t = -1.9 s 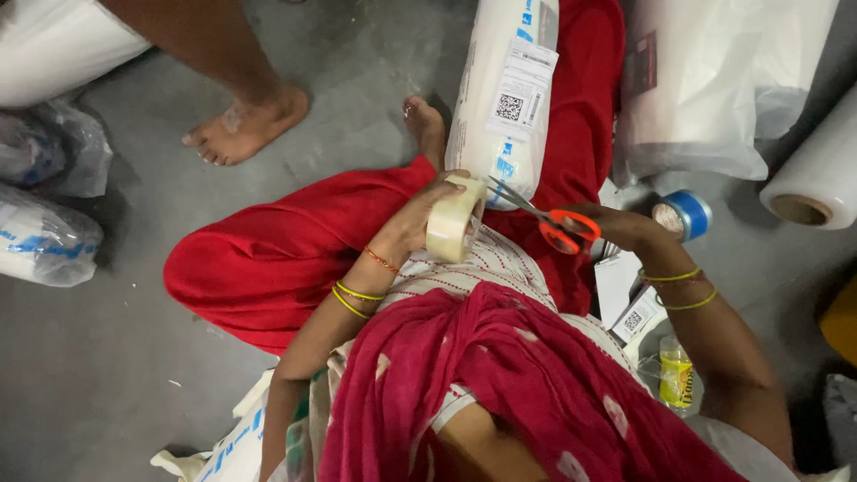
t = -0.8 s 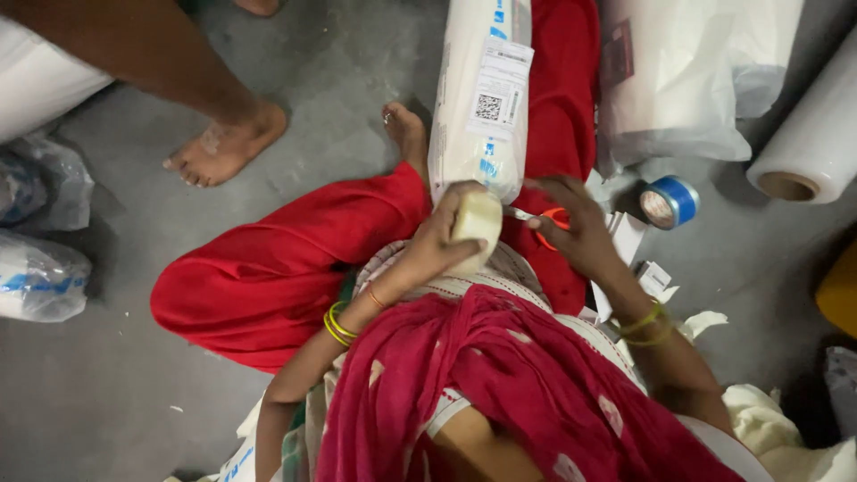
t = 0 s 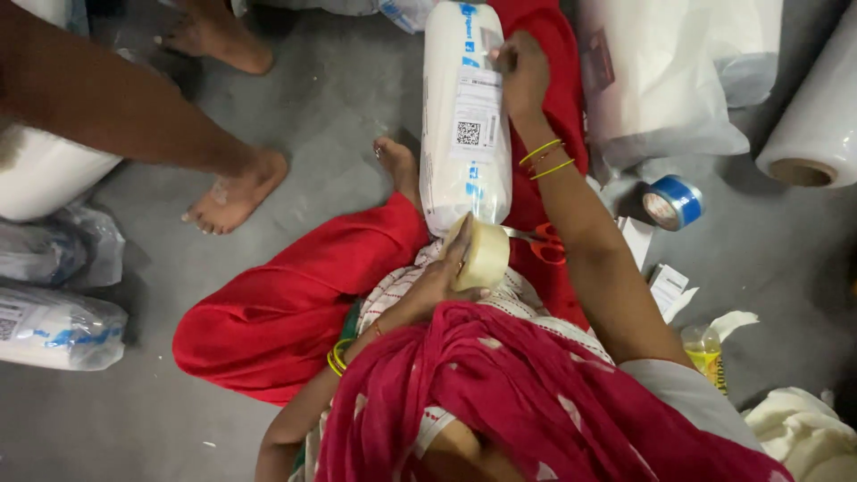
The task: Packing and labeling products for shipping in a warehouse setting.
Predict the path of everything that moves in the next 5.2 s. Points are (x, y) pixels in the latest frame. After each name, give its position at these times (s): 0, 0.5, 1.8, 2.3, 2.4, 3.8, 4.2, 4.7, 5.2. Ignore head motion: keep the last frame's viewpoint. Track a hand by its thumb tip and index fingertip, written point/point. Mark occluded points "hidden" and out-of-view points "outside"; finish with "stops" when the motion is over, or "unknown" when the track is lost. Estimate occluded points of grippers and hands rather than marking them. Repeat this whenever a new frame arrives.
clear packing tape roll: (479, 254) (472, 253) (456, 259) (456, 255) (457, 254) (407, 162) (420, 153) (283, 331) (142, 371)
orange-handled scissors: (534, 240) (534, 240) (526, 229) (554, 244) (531, 243) (637, 269) stops
white wrapped parcel with blue tape: (465, 120) (465, 120) (465, 120) (465, 120) (465, 120) (463, 139) (458, 157) (280, 226) outside
left hand: (489, 294)/(466, 216) (484, 285)/(451, 214) (461, 239)/(461, 224) (460, 233)/(464, 212) (463, 233)/(466, 212) (427, 148)/(399, 121) (431, 155)/(405, 127) (311, 322)/(253, 309) (98, 373)/(88, 370)
right hand: (491, 52)/(509, 55) (484, 35)/outside (562, 243)/(543, 218) (567, 259)/(554, 260) (544, 245)/(534, 258) (496, 131)/(475, 129) (450, 163)/(430, 165) (308, 242)/(302, 250) (123, 348)/(74, 263)

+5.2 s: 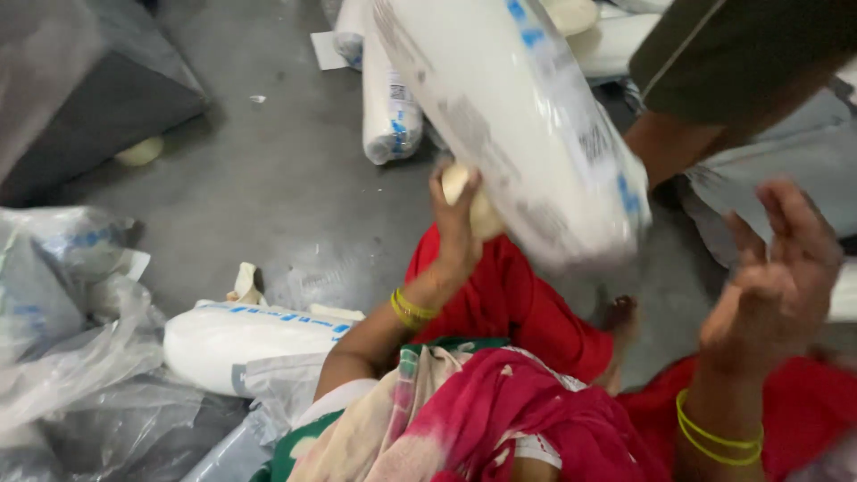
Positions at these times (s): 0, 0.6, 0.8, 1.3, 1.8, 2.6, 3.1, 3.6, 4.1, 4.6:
clear packing tape roll: (469, 198) (516, 157) (533, 142) (621, 367) (600, 392) (575, 410) (582, 395) (613, 385) (634, 391) (638, 395)
white wrapped parcel with blue tape: (516, 120) (714, 257) stops
white wrapped parcel with blue tape: (844, 289) (844, 289) (844, 289) (844, 289) (844, 289) outside outside (804, 395) (777, 344) (777, 344)
right hand: (740, 268)/(767, 201) (743, 415)/(769, 399) outside outside (752, 326)/(792, 320) (787, 284)/(790, 289) (760, 347)/(782, 343) (730, 405)/(741, 417) outside outside

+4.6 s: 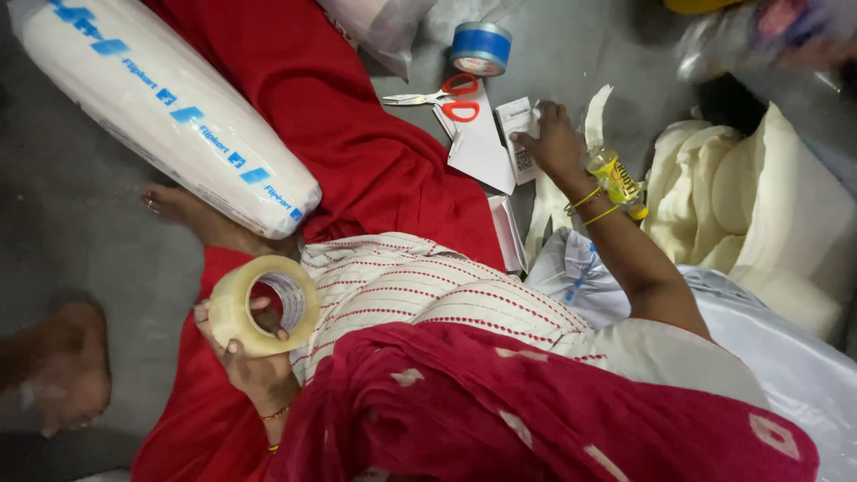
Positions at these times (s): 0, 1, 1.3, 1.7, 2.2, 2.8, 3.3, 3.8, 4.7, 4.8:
clear packing tape roll: (264, 305) (275, 308) (271, 320) (270, 327) (259, 323) (262, 324) (251, 299) (234, 268) (236, 343) (242, 342)
white wrapped parcel with blue tape: (167, 110) (167, 110) (167, 110) (167, 110) (167, 110) (178, 127) (161, 139) (102, 184) stops
white shipping label with QR code: (518, 137) (514, 129) (538, 112) (237, 134) (192, 137) (182, 138) (179, 129) (88, 191) (151, 197) (155, 196)
left hand: (229, 341)/(207, 303) (250, 336)/(226, 298) (246, 345)/(226, 306) (253, 340)/(230, 309) (245, 335)/(220, 306) (248, 332)/(226, 303) (254, 297)/(225, 267) (261, 279)/(182, 251) (204, 210)/(150, 210) (193, 208)/(152, 205)
right hand: (511, 141)/(540, 117) (505, 128)/(531, 95) (549, 86)/(555, 83) (319, 112)/(289, 106) (235, 129)/(216, 131) (205, 173)/(183, 147) (210, 148)/(187, 122) (153, 193)/(164, 182) (309, 346)/(302, 346) (313, 351)/(302, 350)

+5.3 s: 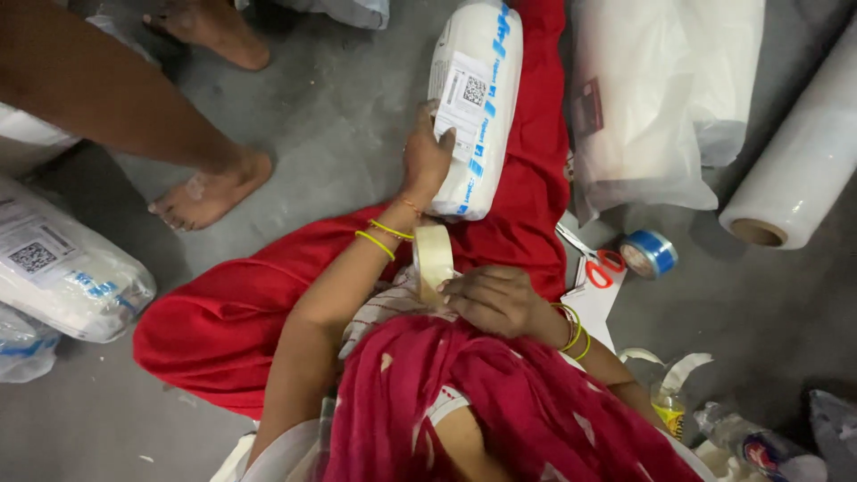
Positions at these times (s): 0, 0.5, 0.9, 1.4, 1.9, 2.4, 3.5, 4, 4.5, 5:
clear packing tape roll: (433, 260) (440, 262) (441, 249) (458, 230) (471, 215) (470, 212) (475, 205) (492, 192) (468, 231) (441, 245)
left hand: (450, 128)/(440, 107) (467, 136)/(468, 109) (460, 155)/(472, 144) (438, 191)/(468, 179) (462, 216)/(470, 179) (466, 204)/(470, 165) (472, 196)/(463, 174) (491, 221)/(480, 185) (487, 240)/(472, 219) (447, 229)/(431, 206)
right hand: (456, 306)/(455, 299) (453, 302)/(457, 297) (471, 239)/(466, 238) (472, 103)/(478, 104) (486, 69)/(493, 73) (505, 45)/(510, 46) (477, 82)/(474, 70) (464, 93)/(473, 69) (458, 97)/(489, 61) (460, 195)/(466, 160)

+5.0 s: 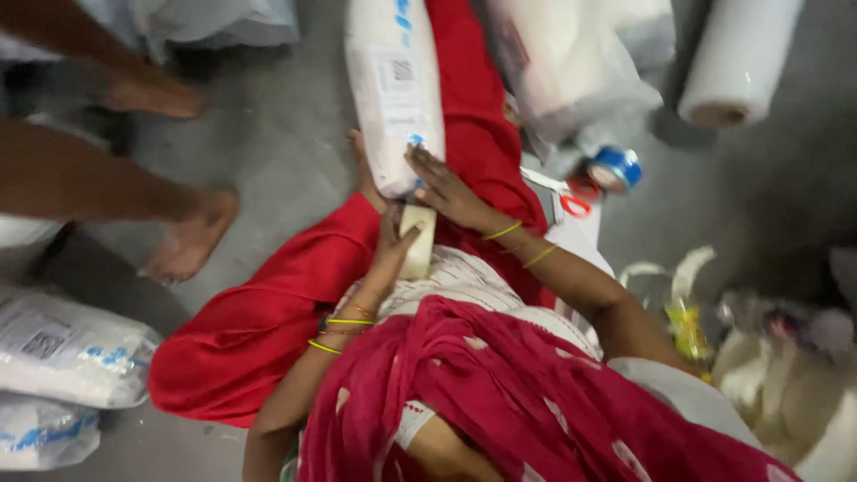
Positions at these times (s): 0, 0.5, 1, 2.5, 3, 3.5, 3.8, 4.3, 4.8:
orange-handled scissors: (566, 193) (572, 197) (556, 212) (495, 217) (495, 217) (495, 217) (495, 217) (487, 218) (479, 215)
left hand: (416, 224)/(398, 204) (409, 237)/(411, 211) (407, 231)/(412, 207) (428, 245)/(390, 188) (428, 240)/(400, 195) (424, 225)/(405, 200) (423, 222)/(404, 194) (418, 216)/(408, 197) (422, 215)/(417, 199)
right hand: (419, 187)/(415, 150) (576, 206)/(583, 198) (559, 223)/(551, 224) (414, 29)/(427, 25) (377, 11)/outside (391, 164)/(381, 133) (420, 215)/(400, 196) (502, 226)/(498, 210) (488, 225)/(479, 222)

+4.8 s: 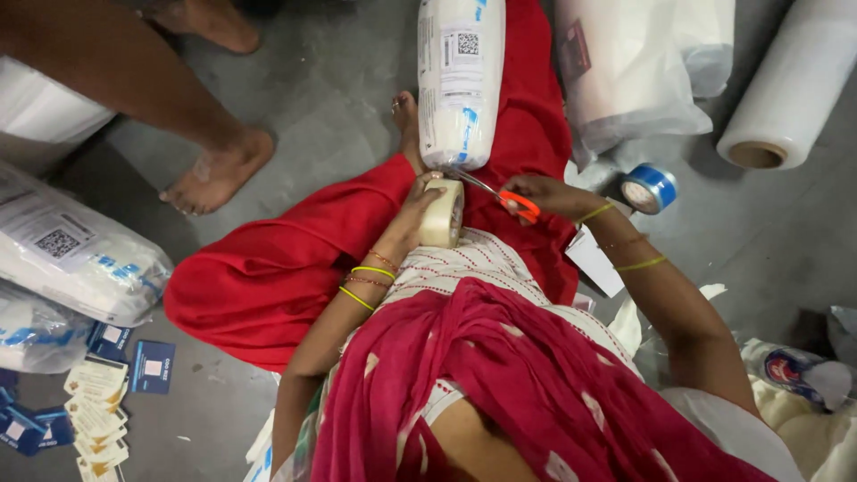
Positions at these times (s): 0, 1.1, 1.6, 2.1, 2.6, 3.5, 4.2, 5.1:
clear packing tape roll: (442, 213) (439, 192) (399, 100) (361, 125) (359, 163) (355, 227) (465, 241) (700, 215)
orange-handled scissors: (502, 197) (582, 170) stops
white wrapped parcel with blue tape: (461, 67) (455, 60) (465, 63) (433, 58) (1, 371) hidden hidden hidden
white shipping label with QR code: (461, 62) (456, 57) (479, 61) (354, 152) (92, 341) hidden hidden hidden
left hand: (444, 191)/(441, 175) (446, 178)/(434, 152) (423, 86)/(397, 64) (383, 130)/(345, 100) (204, 341)/(157, 332) (361, 242)/(348, 203) (465, 266)/(464, 218) (362, 217)/(356, 190)
right hand: (511, 208)/(502, 204) (476, 90)/(496, 61) (464, 91)/(474, 69) (486, 119)/(449, 104) (167, 312)/(104, 239) (450, 189)/(447, 158) (474, 286)/(470, 273) (713, 238)/(712, 242)

